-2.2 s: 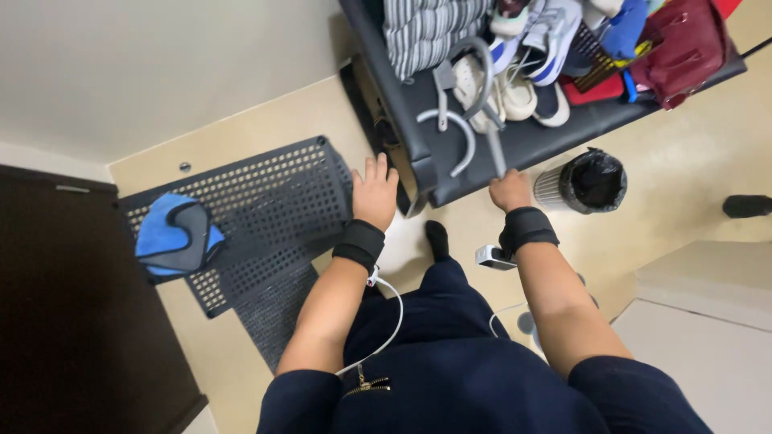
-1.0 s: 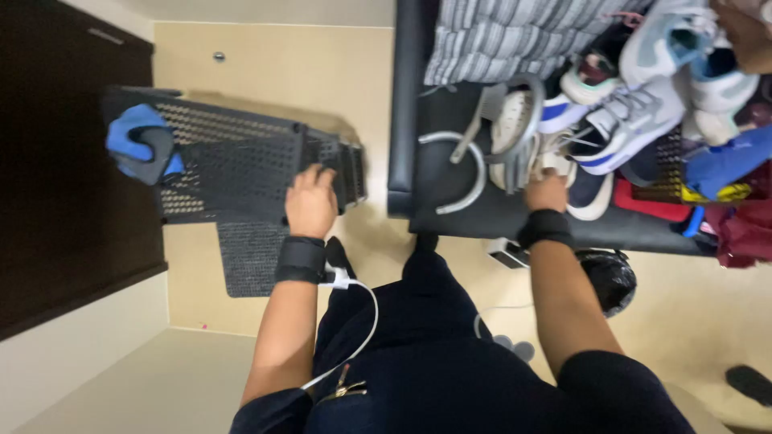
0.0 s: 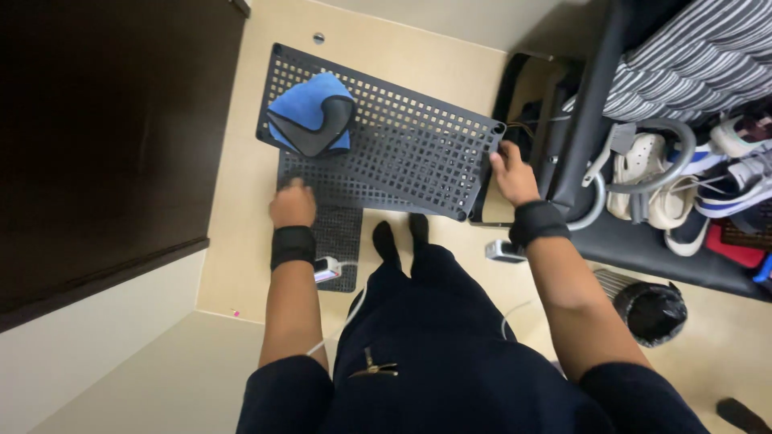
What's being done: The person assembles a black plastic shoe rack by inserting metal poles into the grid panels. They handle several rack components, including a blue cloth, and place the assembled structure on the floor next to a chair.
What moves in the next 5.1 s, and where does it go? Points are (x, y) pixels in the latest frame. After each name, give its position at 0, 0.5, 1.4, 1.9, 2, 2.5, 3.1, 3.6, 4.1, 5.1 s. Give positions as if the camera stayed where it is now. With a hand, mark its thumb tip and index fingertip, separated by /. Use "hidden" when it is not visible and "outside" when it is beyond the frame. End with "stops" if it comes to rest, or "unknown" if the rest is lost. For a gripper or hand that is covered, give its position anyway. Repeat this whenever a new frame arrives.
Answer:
black plastic grid panel: (380, 133) (377, 115) (377, 131) (365, 142) (364, 141) (355, 128) (351, 122) (359, 124) (351, 126) (351, 127)
left hand: (306, 188)/(297, 189) (376, 157)/(381, 143) (441, 159)/(440, 109) (330, 196)/(328, 161) (335, 194)/(347, 162) (346, 193)/(373, 167) (347, 190)/(379, 164) (351, 189)/(382, 165) (352, 189)/(384, 168) (355, 192)/(394, 173)
right hand: (494, 155)/(506, 143) (492, 135)/(496, 122) (466, 154)/(464, 134) (456, 153)/(456, 146) (456, 154)/(458, 149) (460, 157)/(458, 147) (472, 142)/(471, 137) (467, 147)/(469, 141) (484, 131)/(470, 129) (467, 135)/(473, 138)

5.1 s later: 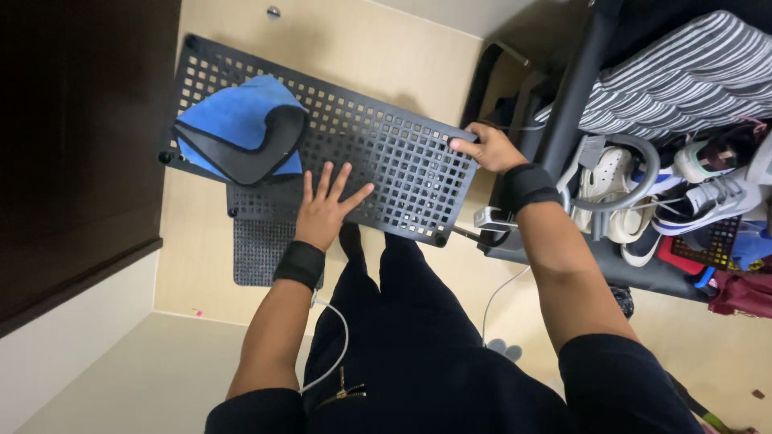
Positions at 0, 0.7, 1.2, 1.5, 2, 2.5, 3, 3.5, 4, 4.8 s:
black plastic grid panel: (320, 141) (350, 187) (387, 203) (416, 213) (437, 189) (410, 231) (404, 237) (432, 260) (429, 248) (430, 238)
blue and gray cloth: (241, 130) (241, 130) (300, 168) (314, 200) outside stops
gray metal pole: hidden hidden hidden hidden hidden hidden (539, 232) (566, 261) (560, 239) (560, 234)
left hand: (327, 204)/(371, 184) (333, 233)/(371, 219) (349, 226)/(325, 187) (318, 215)/(285, 180) (384, 270)/(381, 215) (390, 295)/(424, 286) (362, 293)/(376, 289) (359, 311)/(383, 307) (353, 308)/(371, 301) (349, 297)/(364, 289)
right hand: (450, 144)/(457, 144) (474, 174)/(475, 178) (505, 213)/(506, 216) (527, 217)/(535, 216) (561, 209)/(560, 206) (522, 225)/(527, 192) (493, 206)/(518, 180) (508, 205)/(536, 206) (490, 183)/(534, 179) (512, 176)/(538, 179)

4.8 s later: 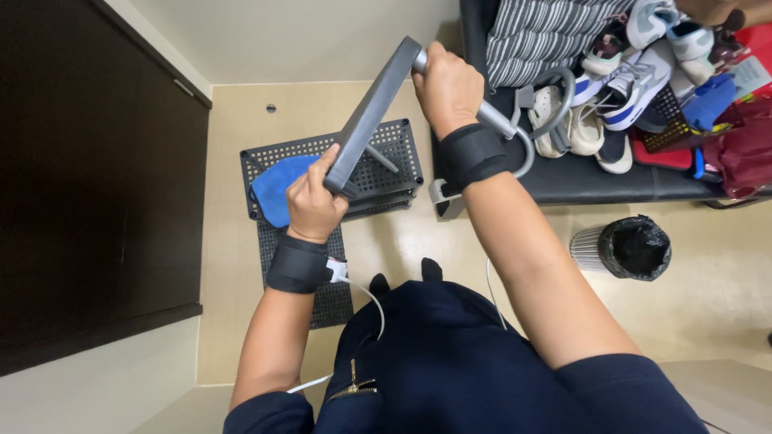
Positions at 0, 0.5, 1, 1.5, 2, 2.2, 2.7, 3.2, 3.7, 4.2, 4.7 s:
black plastic grid panel: (372, 118) (356, 101) (341, 91) (349, 88) (337, 94) (336, 95) (334, 93) (335, 92) (338, 97) (344, 96) (347, 98)
gray metal pole: (468, 99) (443, 97) (426, 79) (414, 80) (396, 77) (400, 91) (394, 80) (389, 83) (382, 91) (381, 90) (385, 95)
left hand: (329, 180)/(329, 148) (296, 146)/(289, 111) (290, 123)/(282, 79) (339, 85)/(335, 43) (316, 84)/(318, 48) (314, 86)/(318, 48) (315, 81)/(315, 44) (315, 81)/(315, 45) (334, 59)/(321, 34) stops
right hand: (414, 68)/(430, 63) (419, 90)/(431, 83) (431, 114)/(437, 124) (421, 103)/(436, 124) (404, 103)/(432, 113) (412, 96)/(418, 130) (399, 107)/(423, 124) (405, 102)/(413, 132) (390, 117)/(405, 141) (387, 127)/(405, 144) (409, 109)/(405, 144)

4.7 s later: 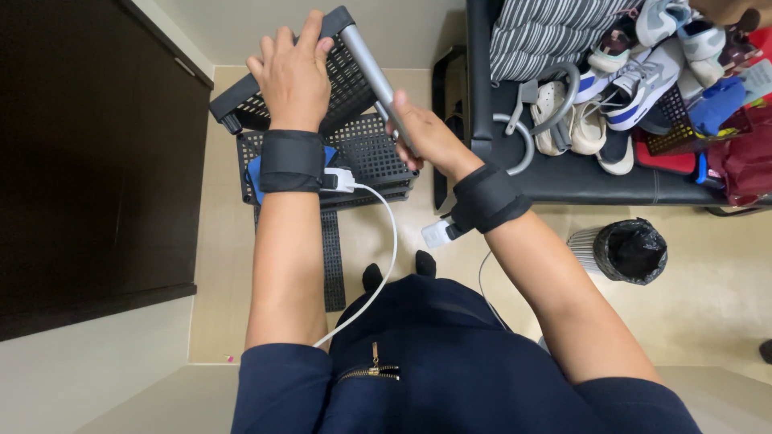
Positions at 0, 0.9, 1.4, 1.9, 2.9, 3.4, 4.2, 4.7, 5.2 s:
black plastic grid panel: (335, 82) (291, 118) (307, 118) (306, 119) (355, 95) (352, 94) (344, 67) (334, 82) (363, 74)
gray metal pole: (382, 112) (448, 113) (445, 85) (437, 77) (394, 102) (384, 102) (368, 142) (387, 140) (506, 128)
gray metal pole: (378, 82) (437, 125) stops
left hand: (325, 40)/(315, 12) (125, 119)/(122, 97) (186, 141)/(137, 135) (360, 102)/(336, 84) (331, 67)/(333, 34) (328, 69)/(331, 34) (316, 62)/(320, 23) (290, 63)/(283, 25) (323, 106)/(314, 96)
right hand: (399, 96)/(395, 133) (450, 146)/(468, 145) (451, 119)/(465, 135) (443, 116)/(464, 131) (398, 145)/(412, 163) (390, 146)/(406, 154) (407, 167)/(414, 195) (409, 169)/(415, 170) (499, 168)/(507, 164)

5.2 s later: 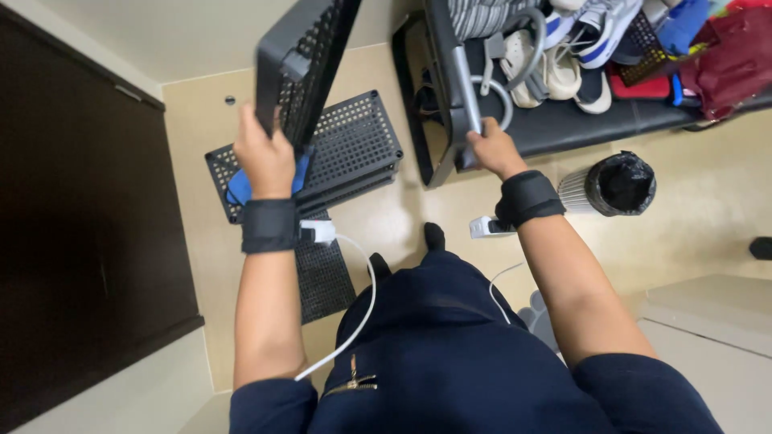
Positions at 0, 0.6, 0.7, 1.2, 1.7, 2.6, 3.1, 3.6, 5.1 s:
black plastic grid panel: (308, 66) outside outside (296, 43) (266, 95) (263, 129) (286, 125) (292, 79) (317, 117)
gray metal pole: (467, 92) (567, 101) (571, 95) (533, 94) (523, 80) hidden hidden hidden hidden
gray metal pole: (396, 103) (396, 103) (396, 103) (396, 103) (396, 103) (396, 185) (382, 178) (356, 94) (396, 20)
left hand: (274, 110)/(262, 102) (337, 39)/(322, 12) (337, 37)/(320, 10) (293, 78)/(266, 82) (222, 97)/(191, 102) (174, 102)/(122, 104) (288, 149)/(211, 112) (301, 159)/(265, 133) (276, 94)/(268, 63)
right hand: (471, 132)/(478, 126) (576, 116)/(589, 118) (582, 113)/(594, 115) (541, 109)/(554, 111) (515, 91)/(518, 83) (398, 199)/(382, 186) (379, 191)/(370, 178) (359, 108)/(357, 77) (388, 35)/(414, 7)

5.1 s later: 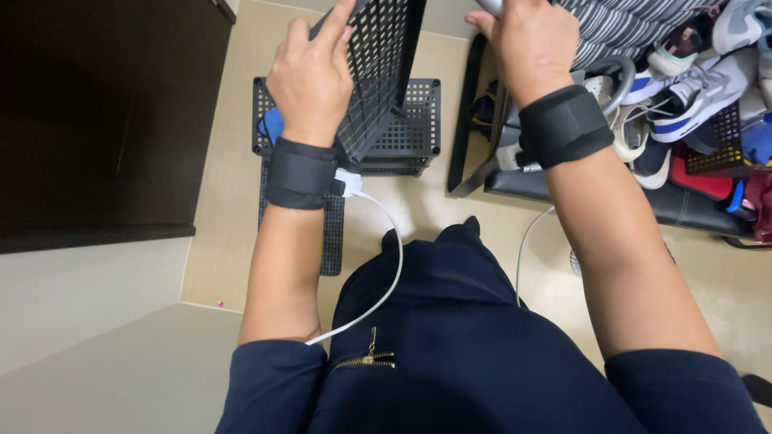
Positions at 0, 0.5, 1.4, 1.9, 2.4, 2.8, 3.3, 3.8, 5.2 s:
black plastic grid panel: (374, 72) (376, 69) (373, 76) (376, 74) (380, 75) (375, 72) (375, 73) (427, 88) outside
gray metal pole: (490, 6) (490, 10) (490, 13) (497, 15) (492, 15) (486, 11) (491, 20) (530, 69) (642, 144)
left hand: (344, 31)/outside (339, 27)/outside (336, 23)/(341, 2) (338, 21)/(340, 11) (338, 23)/(342, 5) (336, 26)/outside (320, 22)/outside (363, 52)/(379, 18) outside
right hand: (476, 20)/(513, 3) (477, 24)/(497, 22) (472, 18)/(506, 17) (479, 30)/(489, 47) (486, 31)/(511, 23) (484, 7)/(500, 29) (493, 45)/(526, 42) (536, 113)/(561, 94) (616, 168)/(622, 166)

